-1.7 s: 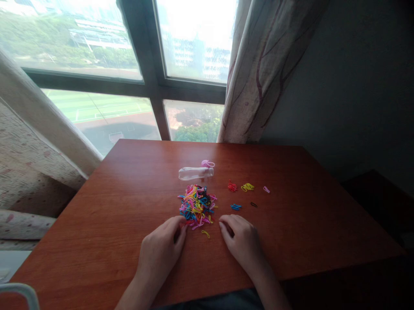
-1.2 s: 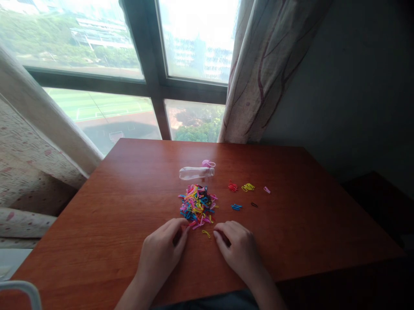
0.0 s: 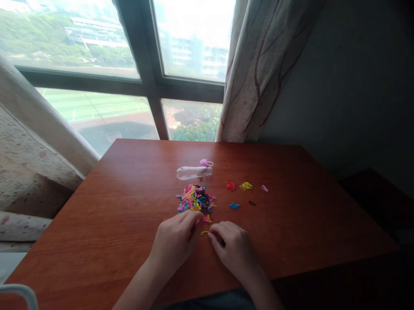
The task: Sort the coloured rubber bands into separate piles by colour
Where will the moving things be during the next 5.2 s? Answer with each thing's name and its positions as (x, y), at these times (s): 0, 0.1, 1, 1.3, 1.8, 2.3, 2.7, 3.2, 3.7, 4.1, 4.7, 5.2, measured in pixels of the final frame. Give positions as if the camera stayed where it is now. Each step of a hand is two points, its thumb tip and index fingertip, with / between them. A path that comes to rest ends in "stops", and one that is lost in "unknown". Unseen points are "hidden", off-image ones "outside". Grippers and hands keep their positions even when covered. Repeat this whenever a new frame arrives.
red rubber band: (204, 216) (218, 207) (230, 191) (230, 191) (230, 191) hidden hidden hidden hidden hidden hidden hidden
yellow rubber band: (204, 232) (205, 232) (210, 231) (228, 211) (247, 188) hidden hidden hidden hidden hidden hidden hidden
pink rubber band: hidden hidden hidden (196, 226) (196, 226) (196, 226) (197, 225) (198, 229) (201, 236) (202, 235) (206, 229) (233, 212)
left hand: (199, 220)/(200, 222) (212, 208)/(213, 209) (212, 208)/(214, 207) (197, 240)/(202, 243) (193, 243)/(201, 243) (192, 238)/(199, 237) (192, 232)/(196, 229) (194, 232)/(197, 233) (196, 237)/(200, 237) (196, 238)/(200, 237) (190, 225)/(193, 212) (182, 239)/(191, 232)
right hand: (212, 234)/(211, 239) (213, 234)/(212, 239) (215, 232)/(213, 238) (233, 213)/(230, 217) (252, 189)/(251, 193) (242, 199)/(240, 201) (217, 225)/(215, 230) (217, 224)/(215, 230) (208, 238)/(205, 241) (209, 237)/(206, 242) (213, 232)/(209, 235) (239, 217)/(236, 218)

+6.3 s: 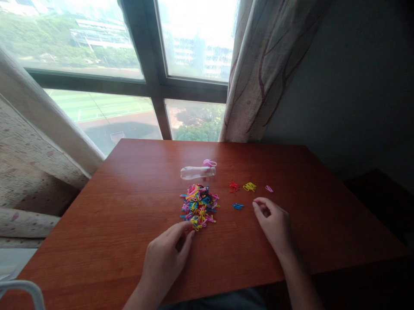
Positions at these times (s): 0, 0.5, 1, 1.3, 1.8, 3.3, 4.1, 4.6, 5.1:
yellow rubber band: (196, 227) (196, 227) (196, 232) (196, 232) (193, 234) (250, 185) hidden hidden hidden
left hand: (189, 233)/(192, 228) (188, 233)/(192, 226) (189, 235)/(194, 231) (190, 236)/(193, 236) (187, 236)/(188, 232) (243, 184)/(245, 185) (214, 206)/(217, 206) (182, 243)/(184, 241) (185, 238)/(187, 238)
right hand: (256, 203)/(254, 204) (229, 224)/(226, 225) (229, 225)/(225, 227) (229, 224)/(225, 227) (229, 224)/(225, 227) (228, 225)/(223, 227) (227, 226)/(223, 230) (224, 227)/(221, 230) (219, 224)/(216, 228)

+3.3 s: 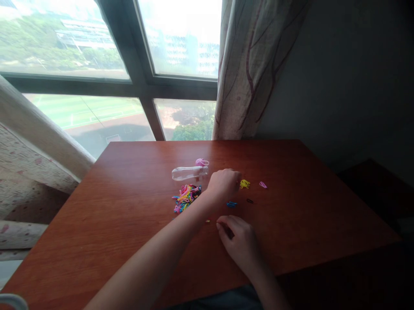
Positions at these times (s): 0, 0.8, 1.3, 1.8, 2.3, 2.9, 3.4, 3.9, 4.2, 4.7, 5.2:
red rubber band: hidden hidden (182, 235) (184, 234) (191, 233) (192, 231) (192, 233) (192, 232) (192, 232) (192, 233) (214, 206)
yellow rubber band: (208, 221) (208, 221) (208, 221) (208, 221) (208, 221) (206, 219) (206, 221) (207, 218) (234, 198) (245, 184) hidden
left hand: (236, 182)/(238, 183) (206, 207)/(210, 206) (174, 246)/(177, 244) (177, 241)/(180, 240) (183, 238)/(188, 235) (184, 238)/(188, 235) (184, 238)/(188, 237) (184, 238)/(188, 237) (184, 239)/(186, 237) (183, 238)/(187, 239) (208, 208)/(210, 209)
right hand: (222, 224)/(217, 227) (221, 225)/(217, 230) (218, 226)/(215, 230) (212, 224)/(210, 228) (214, 223)/(210, 225) (210, 222)/(206, 225) (210, 224)/(206, 225) (211, 223)/(208, 227) (236, 201)/(234, 203) (249, 187)/(247, 188) (228, 219)/(222, 219)

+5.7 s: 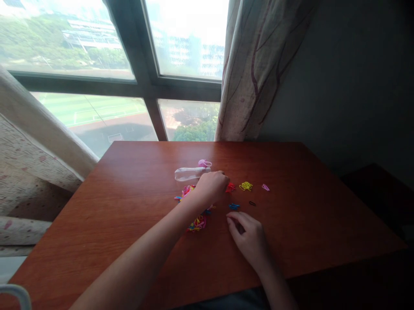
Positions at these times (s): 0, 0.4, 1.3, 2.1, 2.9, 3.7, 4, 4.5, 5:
pink rubber band: hidden hidden hidden (202, 225) (211, 218) (225, 211) (206, 224) (221, 217) (266, 188)
red rubber band: hidden hidden hidden hidden hidden (225, 215) (208, 227) (212, 224) (212, 224)
left hand: (224, 185)/(223, 188) (223, 184)/(222, 183) (189, 236)/(197, 232) (189, 235)/(196, 231) (189, 236)/(197, 233) stops
right hand: (232, 220)/(226, 220) (231, 220)/(226, 219) (212, 223)/(209, 223) (206, 228)/(205, 227) (219, 220)/(213, 219) (230, 214)/(226, 216) (212, 224)/(208, 226) (225, 216)/(223, 217) (270, 188)/(270, 188)

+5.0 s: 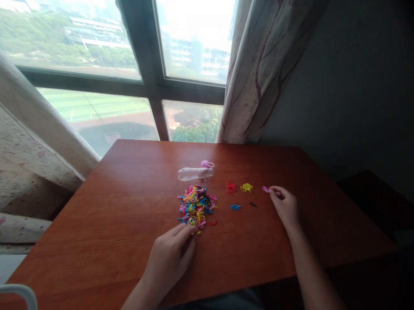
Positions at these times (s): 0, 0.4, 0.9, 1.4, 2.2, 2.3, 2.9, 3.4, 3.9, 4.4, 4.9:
red rubber band: (214, 223) (214, 223) (214, 223) (214, 222) (232, 187) (232, 188) hidden hidden hidden hidden hidden
blue rubber band: hidden hidden hidden hidden hidden hidden (211, 209) (211, 211) (211, 213) (214, 215) (234, 208)
left hand: (192, 236)/(200, 234) (193, 236)/(200, 233) (193, 236)/(202, 231) (204, 224)/(209, 229) (226, 189)/(227, 190) (225, 188)/(227, 189) (190, 216)/(192, 216) (189, 240)/(194, 242) stops
right hand: (270, 190)/(270, 189) (268, 193)/(266, 193) (227, 223)/(220, 224) (228, 222)/(222, 223) (229, 223)/(222, 222) (229, 223)/(222, 222) (227, 222)/(220, 222) (216, 215)/(212, 215) (217, 216)/(212, 218) (221, 216)/(217, 218) (239, 209)/(238, 211)

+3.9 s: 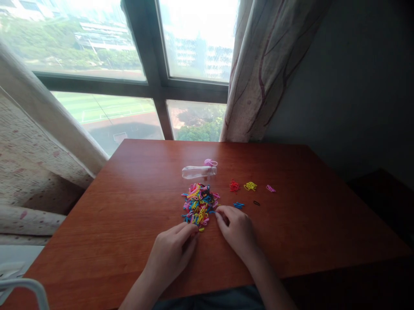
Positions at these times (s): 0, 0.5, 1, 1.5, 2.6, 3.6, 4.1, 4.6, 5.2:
blue rubber band: (214, 210) (217, 213) (237, 206) (236, 207) (236, 207) hidden hidden hidden hidden
right hand: (220, 214)/(215, 215) (224, 214)/(220, 216) (242, 207)/(241, 208) (242, 208)/(240, 209) (232, 218)/(228, 218) stops

